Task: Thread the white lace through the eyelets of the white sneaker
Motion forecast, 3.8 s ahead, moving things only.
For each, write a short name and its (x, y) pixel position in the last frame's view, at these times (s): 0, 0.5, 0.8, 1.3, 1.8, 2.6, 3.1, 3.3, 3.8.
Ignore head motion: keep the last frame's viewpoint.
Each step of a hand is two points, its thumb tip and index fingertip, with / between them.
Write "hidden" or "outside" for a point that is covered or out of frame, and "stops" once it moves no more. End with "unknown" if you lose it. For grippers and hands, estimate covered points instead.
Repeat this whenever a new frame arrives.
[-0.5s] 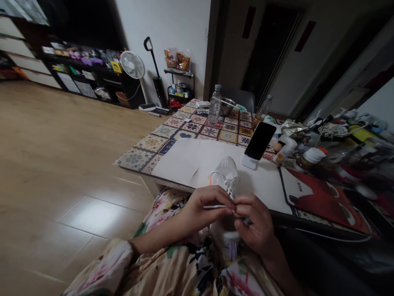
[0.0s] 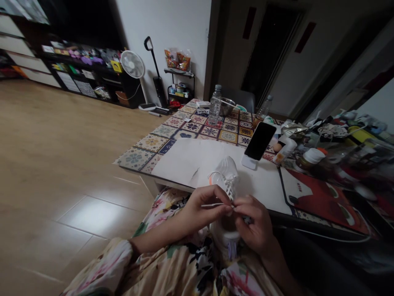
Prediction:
white shoelace: (231, 206) (234, 194) (230, 193) (229, 197) (229, 198) (230, 198) (232, 195) (230, 195) (228, 197)
left hand: (235, 210)/(227, 212) (213, 178)/(208, 183) (193, 169)/(189, 172) (213, 198)/(209, 203) (215, 188)/(214, 194) (234, 204)/(229, 199) (234, 202)/(226, 201) (232, 200)/(231, 198) (234, 198)/(230, 198)
right hand: (237, 215)/(232, 213) (267, 207)/(264, 209) (284, 200)/(276, 209) (240, 199)/(243, 208) (255, 205)/(249, 210) (230, 203)/(231, 204) (234, 197)/(235, 190) (234, 199)/(230, 199) (231, 201)/(226, 198)

